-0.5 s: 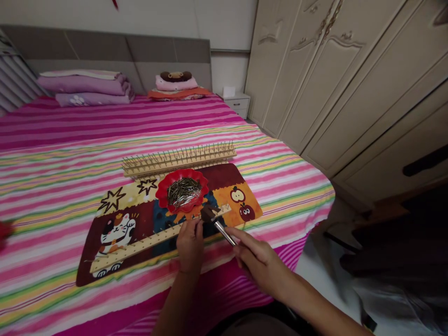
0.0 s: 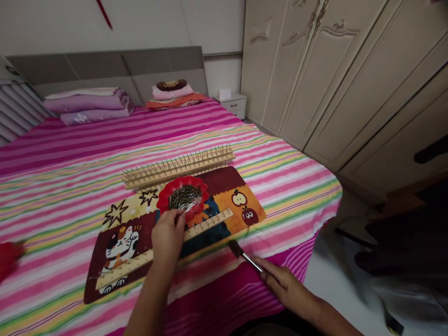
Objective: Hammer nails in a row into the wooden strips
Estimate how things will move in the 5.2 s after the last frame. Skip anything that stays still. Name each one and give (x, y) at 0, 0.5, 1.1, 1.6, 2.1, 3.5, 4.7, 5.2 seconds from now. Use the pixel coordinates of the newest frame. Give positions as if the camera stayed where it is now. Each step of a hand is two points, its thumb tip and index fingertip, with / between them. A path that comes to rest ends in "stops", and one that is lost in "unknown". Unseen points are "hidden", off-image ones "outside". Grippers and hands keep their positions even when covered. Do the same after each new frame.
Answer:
claw hammer: (253, 263) (252, 263) (252, 263) (253, 264) (252, 264) (221, 247) (250, 264) (251, 265)
metal nail: hidden hidden hidden (187, 235) (193, 229) (196, 229) hidden hidden
left hand: (184, 215)/(186, 214) (184, 212)/(185, 212) (179, 209)/(182, 211) (186, 241)/(185, 233) (192, 231)/(192, 228) (195, 233)/(199, 231) (184, 211)/(188, 211) (184, 205)/(181, 206)
right hand: (261, 274)/(248, 256) (262, 272)/(249, 257) (261, 272)/(248, 257) (260, 273)/(247, 257) (261, 273)/(248, 257) (227, 258)/(216, 242) (258, 272)/(245, 258) (259, 273)/(245, 258)

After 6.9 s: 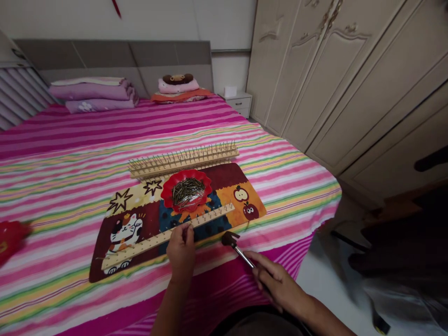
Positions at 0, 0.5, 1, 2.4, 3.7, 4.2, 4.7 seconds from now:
claw hammer: (247, 259) (213, 235) (237, 254) (249, 262) (246, 261) (208, 241) (223, 255)
left hand: (189, 226)/(189, 225) (190, 227)/(192, 225) (190, 228)/(190, 226) (180, 231)/(179, 225) (182, 228)/(183, 228) stops
right hand: (252, 265)/(241, 250) (219, 243)/(207, 228) (247, 264)/(232, 249) (256, 268)/(241, 255) (253, 269)/(241, 255) (213, 248)/(203, 235) (232, 263)/(215, 248)

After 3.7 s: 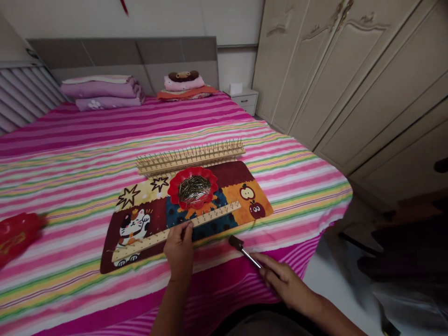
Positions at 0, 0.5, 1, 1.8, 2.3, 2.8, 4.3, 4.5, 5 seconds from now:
claw hammer: (253, 259) (215, 238) (231, 252) (254, 258) (254, 259) (253, 260) (203, 242) (232, 255) (254, 259)
metal nail: hidden hidden hidden hidden (183, 213) (178, 228) (181, 228) (183, 227) hidden
left hand: (189, 224)/(189, 224) (189, 226)/(192, 225) (190, 227)/(192, 226) (191, 199)/(193, 202) (183, 213)/(182, 209) (178, 229)/(174, 227) (181, 231)/(186, 232) (182, 231)/(183, 228) (194, 196)/(196, 198)
right hand: (259, 267)/(247, 253) (220, 245)/(210, 232) (239, 261)/(223, 245) (261, 266)/(246, 253) (260, 267)/(245, 255) (260, 267)/(246, 255) (213, 251)/(198, 239) (242, 265)/(224, 249) (262, 268)/(247, 255)

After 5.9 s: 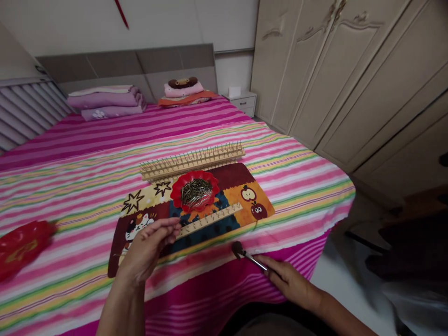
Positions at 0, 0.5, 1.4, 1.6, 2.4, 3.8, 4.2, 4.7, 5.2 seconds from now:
claw hammer: (258, 263) (257, 264) (215, 247) (197, 243) (254, 259) (253, 261) (254, 262) (247, 266) (192, 249)
metal nail: (179, 225) (174, 234) (179, 233) (179, 234) hidden hidden hidden hidden hidden
left hand: (177, 227)/(178, 221) (173, 234)/(171, 232) (178, 236)/(181, 235) (178, 237)/(182, 237) (191, 205)/(194, 206) (166, 243)/(163, 239) (170, 239)/(167, 236) (173, 237)/(172, 236) (172, 239)/(175, 240)
right hand: (265, 271)/(250, 257) (264, 271)/(250, 258) (222, 258)/(211, 244) (205, 252)/(190, 239) (264, 267)/(247, 252) (262, 270)/(247, 256) (262, 270)/(246, 256) (255, 274)/(241, 258) (200, 256)/(187, 245)

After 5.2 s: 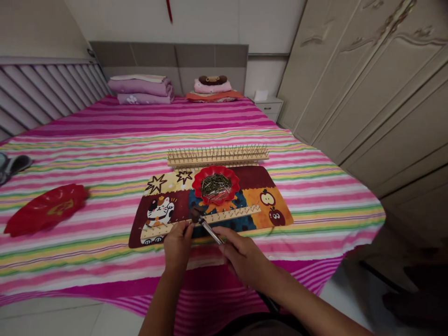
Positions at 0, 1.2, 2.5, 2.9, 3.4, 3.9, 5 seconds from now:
claw hammer: (215, 236) (250, 267) (268, 268) (265, 269) (265, 269) (239, 252) (272, 262)
metal nail: hidden hidden (196, 200) (180, 223) (184, 222) (185, 224) hidden
left hand: (191, 224)/(193, 225) (191, 224)/(188, 220) (198, 199)/(195, 195) (182, 226)/(176, 222) (185, 223)/(181, 221) (186, 224)/(186, 225) (194, 210)/(194, 210)
right hand: (222, 245)/(210, 231) (265, 278)/(245, 259) (276, 277)/(260, 261) (274, 279)/(259, 263) (274, 279)/(259, 263) (247, 263)/(235, 247) (282, 275)/(266, 256)

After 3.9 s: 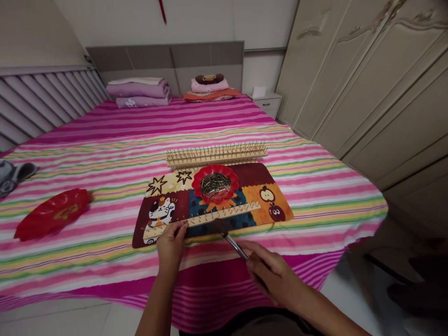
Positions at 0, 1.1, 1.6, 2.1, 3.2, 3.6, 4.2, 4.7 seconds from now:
claw hammer: (238, 248) (273, 257) (274, 256) (274, 256) (274, 256) (273, 257) (272, 259) (270, 259)
metal nail: hidden hidden hidden hidden hidden hidden (190, 208) (174, 224)
left hand: (186, 223)/(187, 224) (194, 209)/(194, 209) (220, 188)/(221, 189) (217, 189)/(217, 191) (214, 189)/(214, 191) (216, 191)/(216, 194) (191, 210)/(187, 205) (174, 224)/(170, 222)
right hand: (247, 258)/(235, 244) (282, 270)/(267, 252) (284, 266)/(268, 250) (285, 267)/(268, 251) (284, 267)/(266, 249) (284, 267)/(267, 251) (281, 269)/(266, 253) (279, 271)/(265, 255)

